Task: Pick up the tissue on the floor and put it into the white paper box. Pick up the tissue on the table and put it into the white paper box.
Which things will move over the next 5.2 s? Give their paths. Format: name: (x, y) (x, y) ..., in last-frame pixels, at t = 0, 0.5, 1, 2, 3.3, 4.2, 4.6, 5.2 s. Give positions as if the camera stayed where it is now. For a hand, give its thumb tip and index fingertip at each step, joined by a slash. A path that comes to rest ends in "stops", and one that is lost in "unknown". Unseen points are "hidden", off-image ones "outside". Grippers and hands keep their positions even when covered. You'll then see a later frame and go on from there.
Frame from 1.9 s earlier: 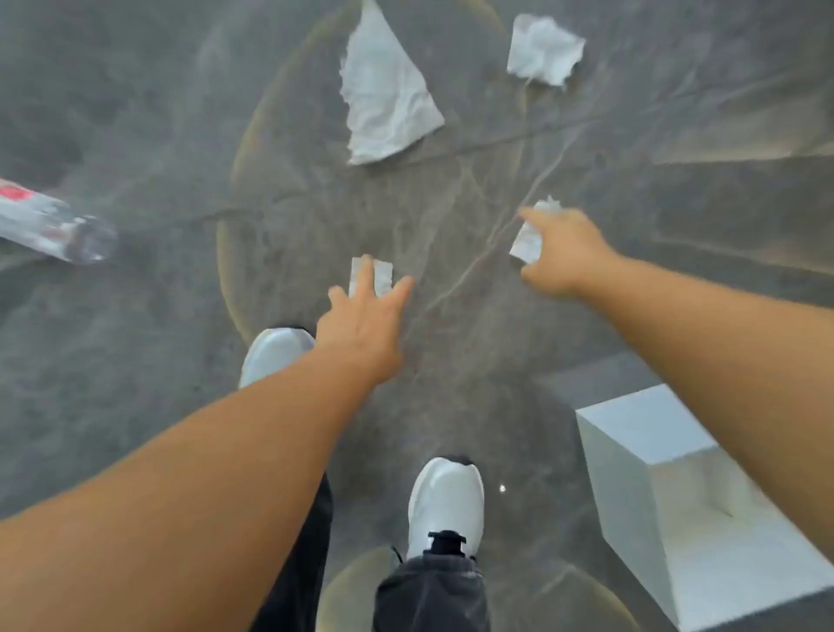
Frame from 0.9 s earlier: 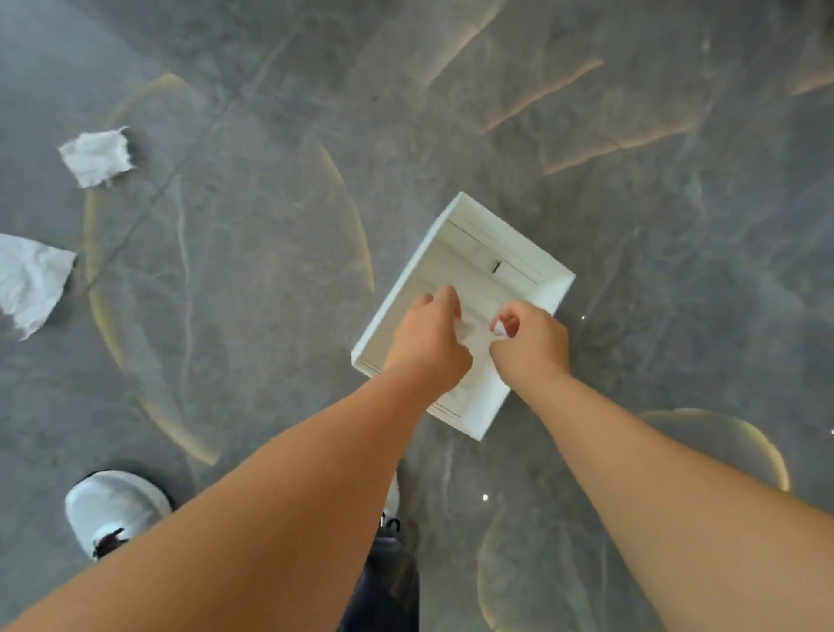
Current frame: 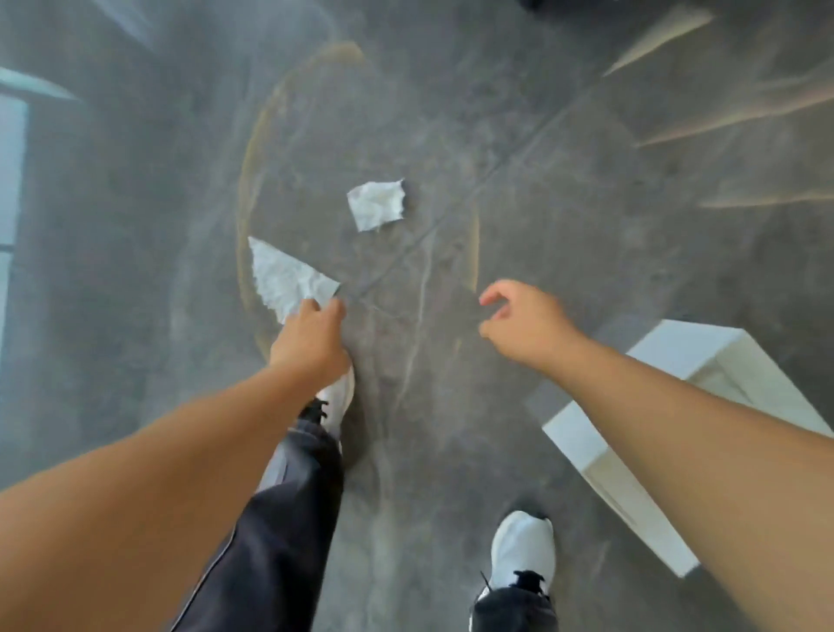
large triangular white tissue: (287, 279) (287, 279) (282, 307) (716, 484) hidden hidden hidden hidden
squarish torn white tissue: (377, 205) (377, 205) (398, 265) (794, 475) hidden hidden hidden hidden
wrinkled white tissue: hidden hidden hidden hidden outside outside outside (784, 497)
crumpled white tissue: hidden hidden hidden hidden outside outside outside (708, 533)
left hand: (332, 351)/(340, 316) (302, 327)/(304, 289) (275, 329)/(284, 321) (716, 502)/(716, 448) outside outside outside (719, 477)/(762, 447)
right hand: (484, 328)/(479, 307) (378, 241)/(350, 214) (407, 255)/(406, 255) (794, 478)/(800, 449) outside outside outside/(683, 5) (727, 515)/(745, 520)

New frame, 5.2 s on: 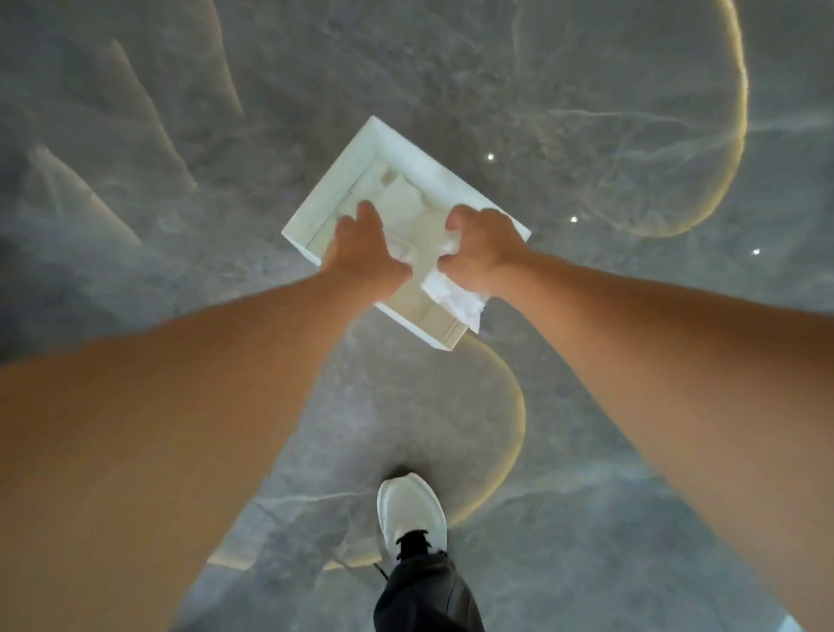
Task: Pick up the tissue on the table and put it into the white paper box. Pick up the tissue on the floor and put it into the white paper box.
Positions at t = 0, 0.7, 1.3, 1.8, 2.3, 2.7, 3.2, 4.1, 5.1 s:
left hand: (409, 269)/(376, 228) (151, 475)/(155, 439) outside outside outside outside outside (432, 529)/(426, 500) (385, 449)/(344, 414)
right hand: (441, 260)/(448, 229) (218, 371)/(232, 364) outside outside outside outside outside (474, 453)/(445, 432) (518, 303)/(477, 280)

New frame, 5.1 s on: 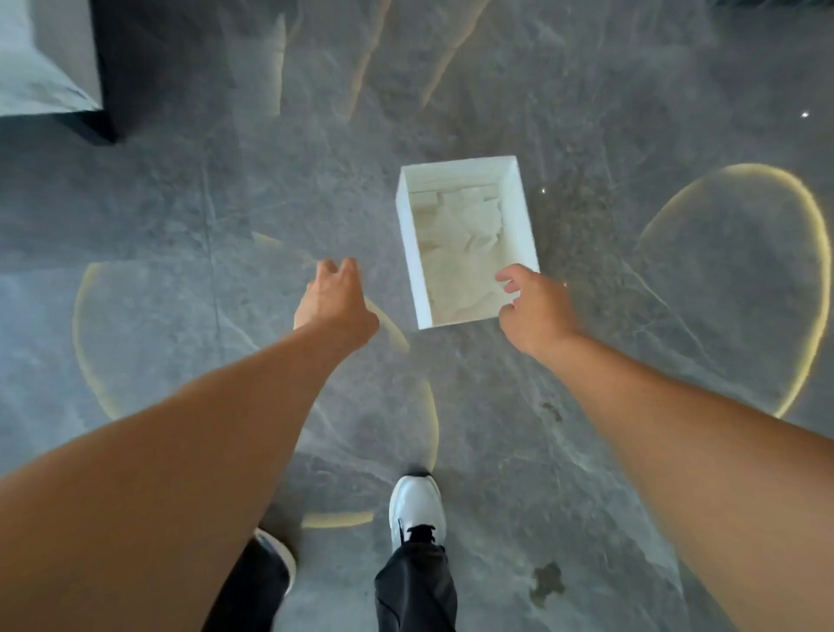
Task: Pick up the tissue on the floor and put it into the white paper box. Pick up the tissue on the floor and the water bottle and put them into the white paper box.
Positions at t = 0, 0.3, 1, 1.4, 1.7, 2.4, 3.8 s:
wadded white tissue: hidden hidden outside outside outside outside (433, 422)
clear water bottle with red and white label: outside outside outside outside outside outside (411, 596)
left hand: (360, 315)/(355, 278) (102, 318)/(112, 271) outside outside outside outside (421, 562)/(394, 497)
right hand: (508, 306)/(497, 277) (258, 269)/(244, 243) outside outside outside outside (454, 414)/(440, 412)

